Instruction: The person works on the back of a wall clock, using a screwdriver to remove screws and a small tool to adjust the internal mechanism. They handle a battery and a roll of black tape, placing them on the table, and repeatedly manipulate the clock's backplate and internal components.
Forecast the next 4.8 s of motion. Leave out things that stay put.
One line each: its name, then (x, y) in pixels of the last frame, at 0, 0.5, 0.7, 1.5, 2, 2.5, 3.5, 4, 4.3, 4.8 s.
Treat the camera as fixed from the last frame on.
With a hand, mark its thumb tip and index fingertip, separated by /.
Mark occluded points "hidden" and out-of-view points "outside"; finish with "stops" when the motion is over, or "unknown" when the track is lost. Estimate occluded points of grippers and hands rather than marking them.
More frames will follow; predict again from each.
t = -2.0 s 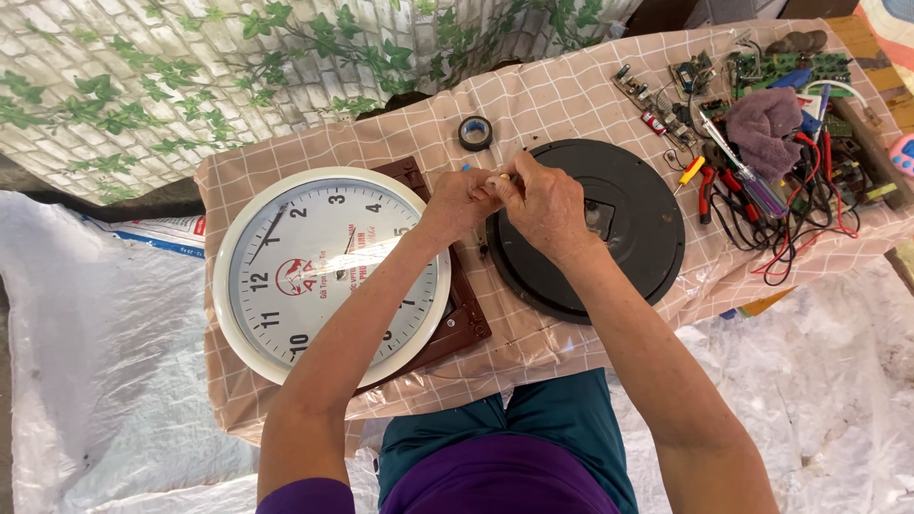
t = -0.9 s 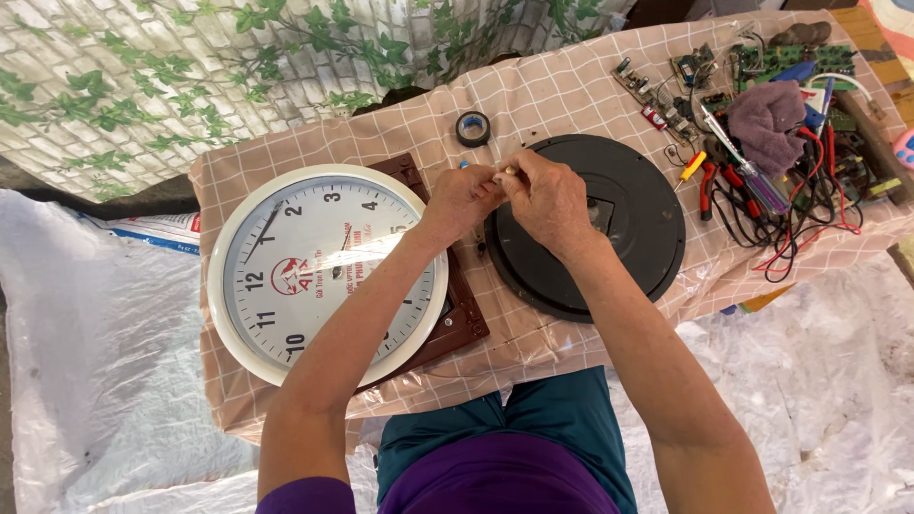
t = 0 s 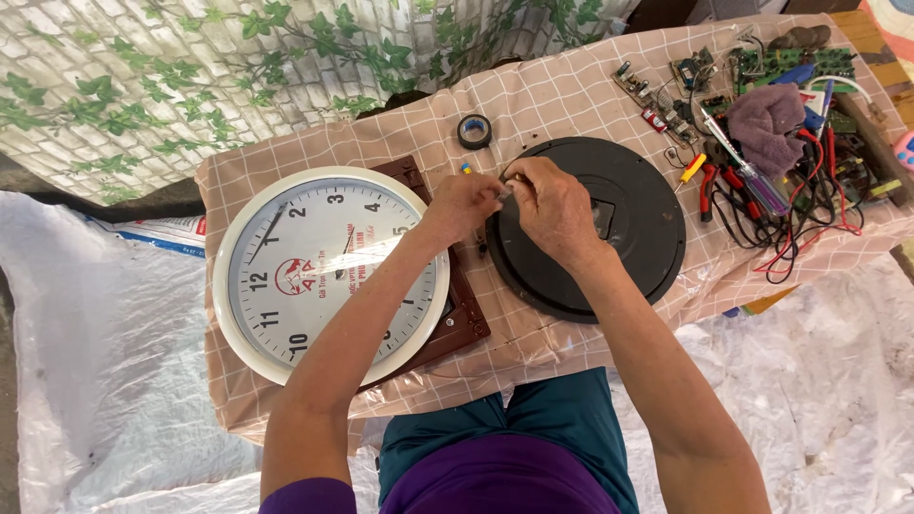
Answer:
slim clear-handled screwdriver: (511, 183) (608, 253) (671, 311) (738, 351) (738, 351) (735, 352) stops
left hand: (499, 205)/(501, 191) (484, 219)/(486, 220) (492, 188)/(491, 203) (528, 148)/(529, 156) (560, 146)/(559, 151) (559, 151)/(559, 154) (554, 151)/(553, 151) (562, 149)/(558, 146) stops
right hand: (511, 181)/(508, 176) (641, 264)/(641, 254) (711, 325)/(712, 315) (786, 374)/(783, 365) (784, 371)/(782, 364) (780, 371)/(778, 364) (771, 375)/(766, 366) stops

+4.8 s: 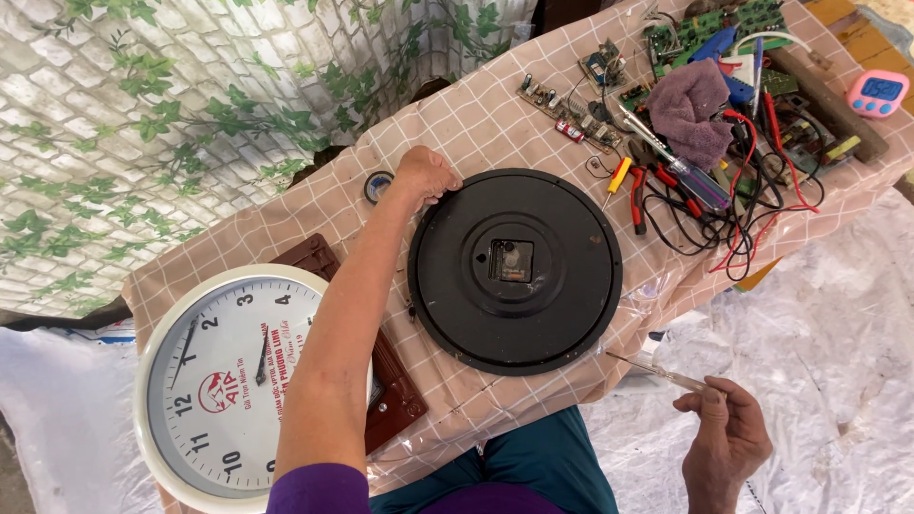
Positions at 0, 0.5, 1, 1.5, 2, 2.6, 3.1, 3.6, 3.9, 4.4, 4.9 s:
slim clear-handled screwdriver: (668, 376) (682, 368) (522, 225) (468, 177) (459, 180) (462, 173) (460, 169) (459, 166) (463, 161) (459, 159) (451, 160)
left hand: (455, 187)/(453, 180) (447, 176)/(458, 182) (454, 284)/(447, 248) (457, 303)/(441, 256) (451, 225)/(441, 219) (459, 180)/(471, 165) (465, 178)/(472, 168) (460, 178)/(467, 170) (459, 176)/(468, 169) (455, 178)/(458, 173) (456, 173)/(460, 170)
right hand: (714, 389)/(710, 380) (736, 388)/(732, 376) (545, 227)/(543, 214) (470, 177)/(464, 166) (465, 173)/(462, 165) (461, 172)/(458, 164) (455, 170)/(452, 162) (452, 170)/(450, 160) (458, 163)/(457, 155) (439, 159)/(462, 158) (445, 158)/(452, 153)

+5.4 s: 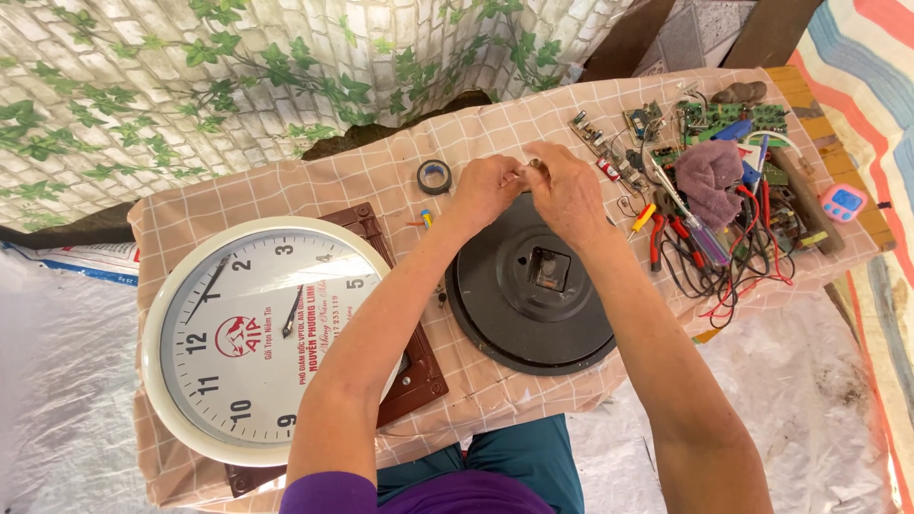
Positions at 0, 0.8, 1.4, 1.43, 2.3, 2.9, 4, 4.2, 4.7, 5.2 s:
slim clear-handled screwdriver: (528, 168) (523, 169) (520, 165) (521, 166) (520, 167) (536, 173) (686, 390) (680, 391) (693, 412) (698, 415)
left hand: (525, 181)/(524, 175) (529, 180)/(524, 178) (526, 179)/(521, 178) (526, 180)/(521, 177) (526, 175)/(521, 175) (497, 175)/(500, 164) (548, 189)/(540, 195) (590, 207)/(585, 212) (586, 203)/(592, 214) (586, 210)/(587, 207)
right hand: (522, 167)/(524, 154) (525, 164)/(528, 162) (522, 164)/(524, 156) (522, 164)/(525, 157) (522, 161)/(525, 160) (552, 163)/(549, 162) (731, 416)/(725, 407) (723, 416)/(716, 407) (733, 436)/(724, 428) (735, 438)/(729, 431)

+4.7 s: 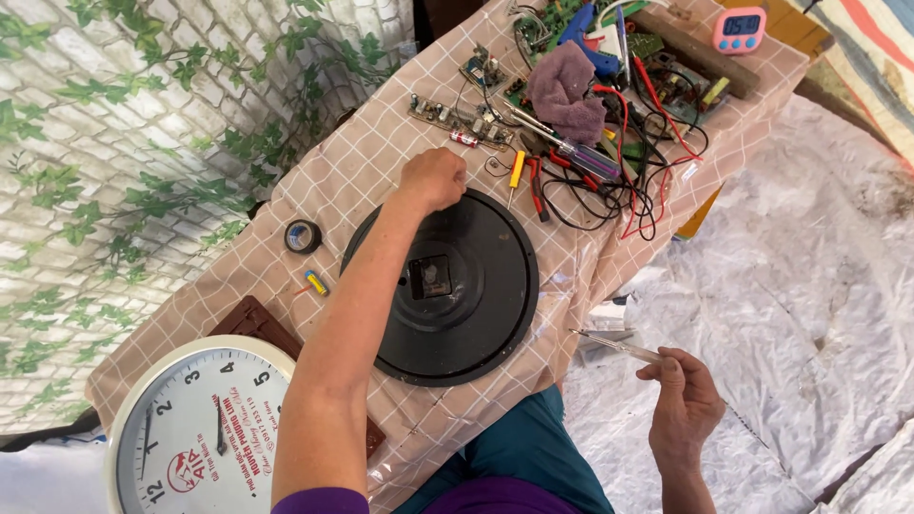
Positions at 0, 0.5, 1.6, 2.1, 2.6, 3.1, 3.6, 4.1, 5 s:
slim clear-handled screwdriver: (626, 348) (636, 346) (635, 335) (576, 278) (487, 198) (461, 187) (461, 187) (459, 185) (449, 175)
left hand: (445, 185)/(458, 192) (455, 189)/(450, 188) (450, 184)/(457, 191) (398, 234)/(386, 213) stops
right hand: (671, 358)/(663, 351) (679, 357)/(673, 350) (683, 347)/(677, 339) (584, 269)/(582, 261) (481, 179)/(480, 171) (471, 176)/(468, 173) (470, 175)/(468, 173) (468, 176)/(468, 173) (435, 167)/(457, 165)

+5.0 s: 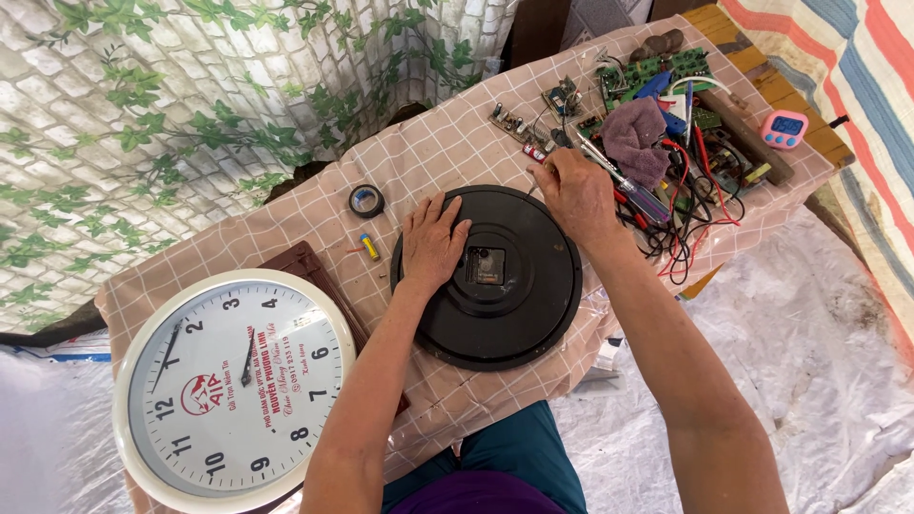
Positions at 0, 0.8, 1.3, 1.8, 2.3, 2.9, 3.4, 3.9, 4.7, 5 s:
slim clear-handled screwdriver: (540, 177) (537, 168) (536, 177) (537, 173) (537, 171) (535, 170) (539, 167) (543, 166) (545, 159) (542, 172)
left hand: (468, 221)/(459, 200) (539, 180)/(534, 177) (547, 187)/(534, 180) (544, 183)/(539, 180) (541, 184)/(537, 178) (538, 185)/(532, 184) (534, 182)/(527, 185) (550, 182)/(542, 173) stops
right hand: (531, 167)/(548, 170) (525, 158)/(548, 161) (533, 160)/(554, 164) (530, 164)/(549, 168) (530, 165)/(547, 165) (529, 167)/(542, 167) (529, 158)/(551, 160) (538, 160)/(557, 166) (536, 157)/(544, 151) (538, 160)/(551, 164)

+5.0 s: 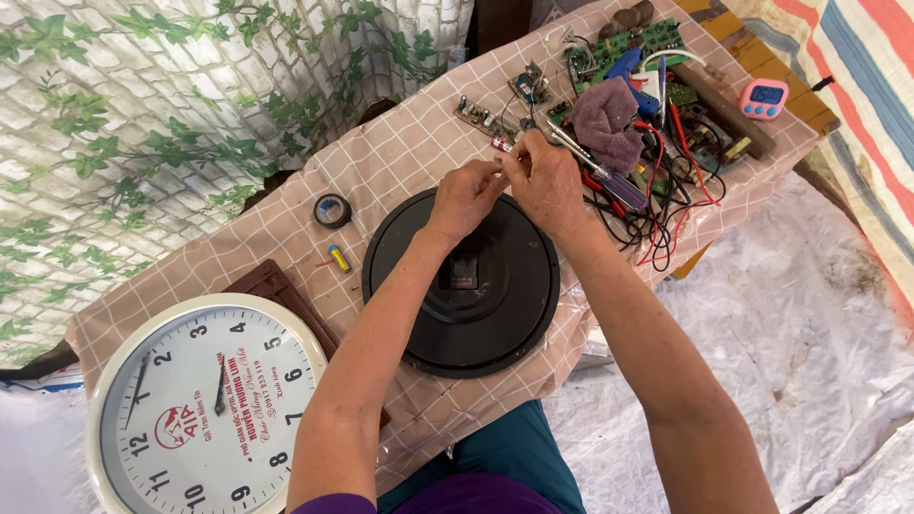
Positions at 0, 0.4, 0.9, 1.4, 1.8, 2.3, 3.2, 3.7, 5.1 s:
slim clear-handled screwdriver: (508, 166) (512, 173) (519, 177) (513, 177) (512, 178) (510, 178) (509, 160) (502, 161) (593, 331)
left hand: (514, 174)/(509, 172) (493, 186)/(496, 175) (485, 207)/(488, 194) (485, 206)/(487, 196) (484, 207)/(492, 193) (484, 205)/(497, 191) (521, 174)/(517, 173) (510, 171)/(503, 175) (426, 375)/(421, 345)
right hand: (502, 154)/(517, 156) (523, 147)/(528, 155) (529, 165)/(532, 160) (523, 164)/(526, 160) (520, 169)/(520, 165) (516, 170)/(509, 163) (507, 157)/(519, 157) (502, 155)/(504, 154) (622, 351)/(615, 339)

